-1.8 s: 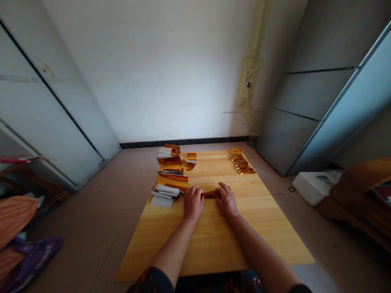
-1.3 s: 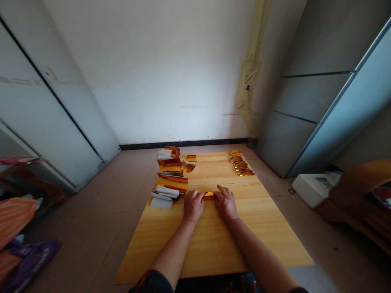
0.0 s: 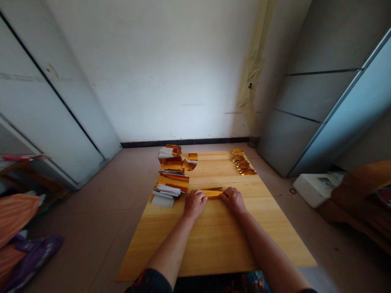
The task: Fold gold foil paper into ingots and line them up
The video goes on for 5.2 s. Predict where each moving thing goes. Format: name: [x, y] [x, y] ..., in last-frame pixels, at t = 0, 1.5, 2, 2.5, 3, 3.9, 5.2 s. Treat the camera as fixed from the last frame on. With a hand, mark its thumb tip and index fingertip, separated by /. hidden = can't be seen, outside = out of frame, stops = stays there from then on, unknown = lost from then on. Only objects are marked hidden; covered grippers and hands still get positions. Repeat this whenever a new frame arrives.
right hand: [222, 194]/[223, 198] [221, 193]/[223, 196] [222, 194]/[223, 195] [222, 194]/[223, 194] [219, 195]/[216, 196] [221, 197]/[221, 195] [211, 197]/[210, 196]

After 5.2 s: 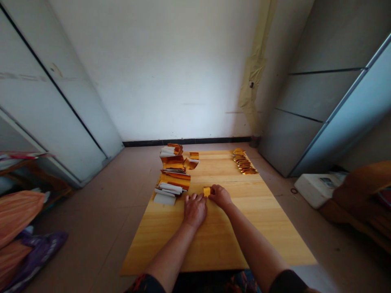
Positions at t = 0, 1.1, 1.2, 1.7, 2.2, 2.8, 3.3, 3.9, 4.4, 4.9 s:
gold foil paper sheet: [208, 192] [212, 191] [213, 192] [213, 193] [212, 195] [214, 199] stops
left hand: [204, 203]/[208, 199] [205, 199]/[210, 192] [207, 201]/[211, 195] [208, 203]/[210, 202] [201, 200]/[204, 200] [212, 209]/[214, 206] [213, 211]/[214, 203] [213, 210]/[214, 204] [211, 208]/[217, 202] [212, 211]/[213, 198]
right hand: [212, 196]/[211, 194] [220, 195]/[218, 197] [219, 197]/[218, 199] [224, 196]/[220, 191] [222, 199]/[218, 199] [218, 210]/[219, 204] [217, 194]/[216, 187] [217, 198]/[213, 198] [214, 200]/[213, 200] [217, 201]/[217, 202]

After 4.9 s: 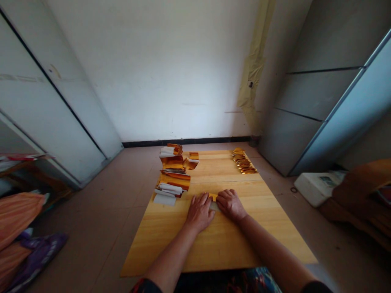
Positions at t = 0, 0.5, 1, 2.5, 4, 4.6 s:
left hand: [213, 211]/[214, 198] [207, 210]/[211, 203] [213, 209]/[216, 202] [213, 209]/[216, 207] stops

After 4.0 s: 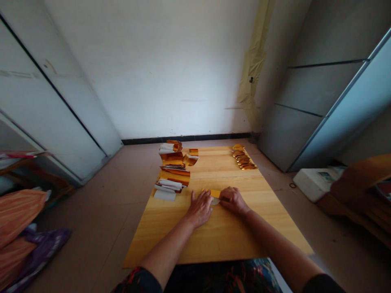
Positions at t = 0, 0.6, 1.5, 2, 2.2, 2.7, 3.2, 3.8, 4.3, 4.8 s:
right hand: [220, 200]/[220, 201] [218, 196]/[220, 199] [221, 198]/[220, 197] [221, 197]/[219, 194] [221, 196]/[219, 197] [218, 198]/[218, 198] [219, 201]/[215, 201] [215, 204]/[213, 205] stops

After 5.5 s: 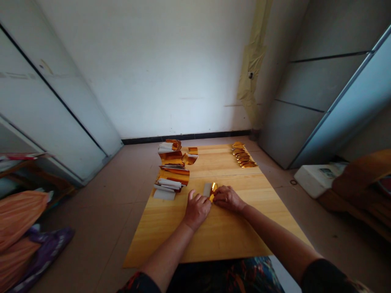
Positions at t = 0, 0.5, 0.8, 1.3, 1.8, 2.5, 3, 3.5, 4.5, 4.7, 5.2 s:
left hand: [209, 202]/[209, 205] [204, 209]/[212, 203] [205, 210]/[211, 205] [205, 209]/[210, 207] [206, 210]/[213, 205] [207, 203]/[209, 204] [205, 196]/[206, 200] [207, 201]/[208, 203] [208, 205]/[211, 202] stops
right hand: [215, 202]/[213, 202] [212, 197]/[213, 198] [213, 197]/[214, 198] [213, 198]/[214, 197] [215, 198]/[213, 196] [216, 194]/[214, 195] [213, 203]/[212, 205] [219, 202]/[220, 204] [221, 197]/[220, 198] [220, 194]/[220, 196] [218, 193]/[220, 193]

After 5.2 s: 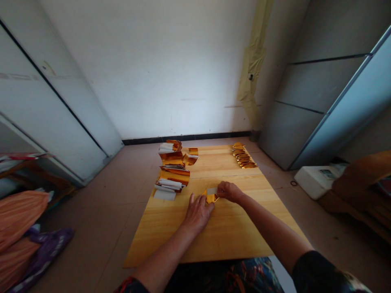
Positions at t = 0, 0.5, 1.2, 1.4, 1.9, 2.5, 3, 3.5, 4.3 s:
left hand: [209, 208]/[212, 205] [212, 207]/[214, 198] [215, 211]/[214, 199] [215, 211]/[215, 197] [216, 210]/[215, 198] [217, 211]/[215, 199] [216, 209]/[214, 200] [207, 198]/[209, 199] [208, 203]/[211, 197]
right hand: [219, 194]/[220, 194] [218, 194]/[219, 194] [221, 195]/[218, 195] [219, 194]/[217, 194] [219, 193]/[218, 193] [221, 193]/[218, 193] [220, 193]/[218, 192] [213, 209]/[213, 209] [212, 203]/[212, 207]

